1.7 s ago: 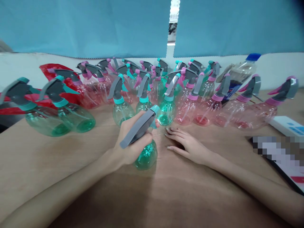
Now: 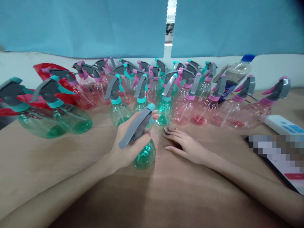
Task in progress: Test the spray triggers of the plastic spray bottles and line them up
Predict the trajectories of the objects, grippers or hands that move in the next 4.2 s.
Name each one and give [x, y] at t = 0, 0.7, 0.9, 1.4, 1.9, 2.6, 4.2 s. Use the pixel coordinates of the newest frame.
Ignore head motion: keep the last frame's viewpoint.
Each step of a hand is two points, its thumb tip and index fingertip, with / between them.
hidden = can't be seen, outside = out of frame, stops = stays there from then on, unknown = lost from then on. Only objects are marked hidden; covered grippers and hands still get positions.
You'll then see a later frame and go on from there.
left hand: [151, 133]/[157, 117] [150, 134]/[156, 118] [151, 134]/[156, 119] [149, 134]/[153, 123] [148, 137]/[152, 124] [152, 133]/[157, 119] [153, 135]/[158, 118]

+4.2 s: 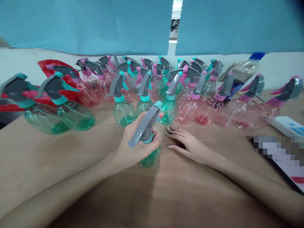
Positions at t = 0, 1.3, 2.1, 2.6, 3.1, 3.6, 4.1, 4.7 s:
green spray bottle with grey and teal trigger: [148, 138] [149, 137] [148, 140] [98, 136] [93, 117] [97, 110] [95, 106] [95, 106]
green spray bottle with grey and teal trigger: [122, 103] [122, 103] [122, 103] [122, 103] [124, 107] [124, 107] [124, 108] [126, 121]
left hand: [156, 133]/[162, 116] [156, 132]/[162, 117] [158, 150]/[150, 129] [106, 142]/[97, 130] [99, 124]/[89, 109] [103, 115]/[93, 102] [94, 122]/[80, 104] [112, 139]/[105, 121]
right hand: [170, 148]/[164, 135] [170, 148]/[165, 135] [169, 147]/[165, 137] [141, 130]/[142, 122] [115, 119]/[129, 101] [112, 115]/[130, 106] [112, 115]/[130, 105] [117, 132]/[132, 119]

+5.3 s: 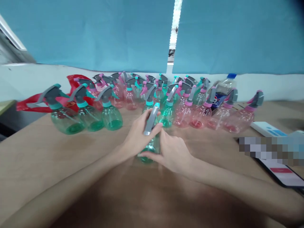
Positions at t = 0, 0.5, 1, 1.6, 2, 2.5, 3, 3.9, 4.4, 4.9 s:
green spray bottle with grey and teal trigger: [151, 135] [148, 131] [152, 129] stops
left hand: [162, 124]/[160, 112] [154, 125]/[159, 114] [156, 124]/[163, 120] [159, 123]/[165, 115] stops
right hand: [140, 155]/[155, 134] [167, 150]/[167, 133] [168, 149]/[167, 134] [169, 147]/[167, 134] stops

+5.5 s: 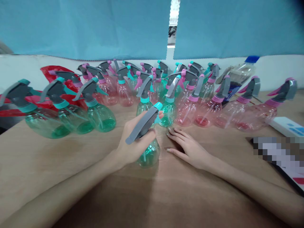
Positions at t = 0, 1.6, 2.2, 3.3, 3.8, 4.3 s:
left hand: [154, 129]/[163, 116] [154, 130]/[160, 124] unknown

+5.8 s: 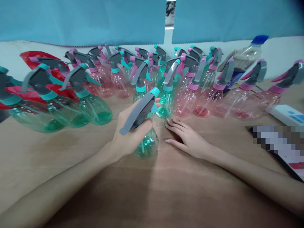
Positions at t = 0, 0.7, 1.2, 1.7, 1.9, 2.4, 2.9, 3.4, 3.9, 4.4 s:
green spray bottle with grey and teal trigger: [143, 126] [143, 126] [143, 127] [143, 127] [144, 127] [134, 133] [108, 147] [93, 148] [115, 108] [117, 102]
left hand: [151, 120]/[162, 104] [151, 119]/[157, 108] [149, 119]/[153, 118] unknown
right hand: [167, 142]/[164, 127] [167, 142]/[165, 127] [167, 143]/[165, 127] [167, 142]/[165, 127] [167, 142]/[165, 127] [162, 153]/[155, 137] [120, 173]/[119, 137] [93, 161]/[98, 137] [107, 118]/[117, 104] [114, 111]/[118, 93]

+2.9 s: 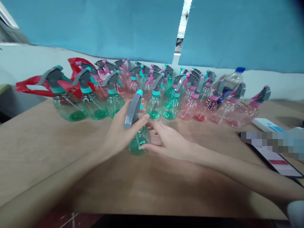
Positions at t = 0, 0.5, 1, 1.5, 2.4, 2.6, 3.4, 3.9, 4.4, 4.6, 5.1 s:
green spray bottle with grey and teal trigger: [137, 125] [125, 126] [135, 105] [135, 101] [135, 98] stops
green spray bottle with grey and teal trigger: [155, 98] [155, 98] [155, 98] [155, 98] [155, 98] [155, 98] [169, 122] [169, 122] [163, 115] [161, 113] [163, 117]
left hand: [147, 117]/[145, 104] [125, 130]/[116, 105] [117, 136]/[117, 129] [116, 136]/[117, 131] [132, 134]/[136, 130] [141, 127]/[143, 125] [182, 114]/[177, 98] [176, 117]/[183, 106] unknown
right hand: [142, 148]/[141, 123] [121, 138]/[126, 121] [128, 112]/[136, 102] [132, 108]/[137, 94] [150, 102]/[159, 93] [149, 101]/[156, 98] [160, 135]/[168, 122] [175, 143]/[172, 129] [175, 143]/[170, 128] stops

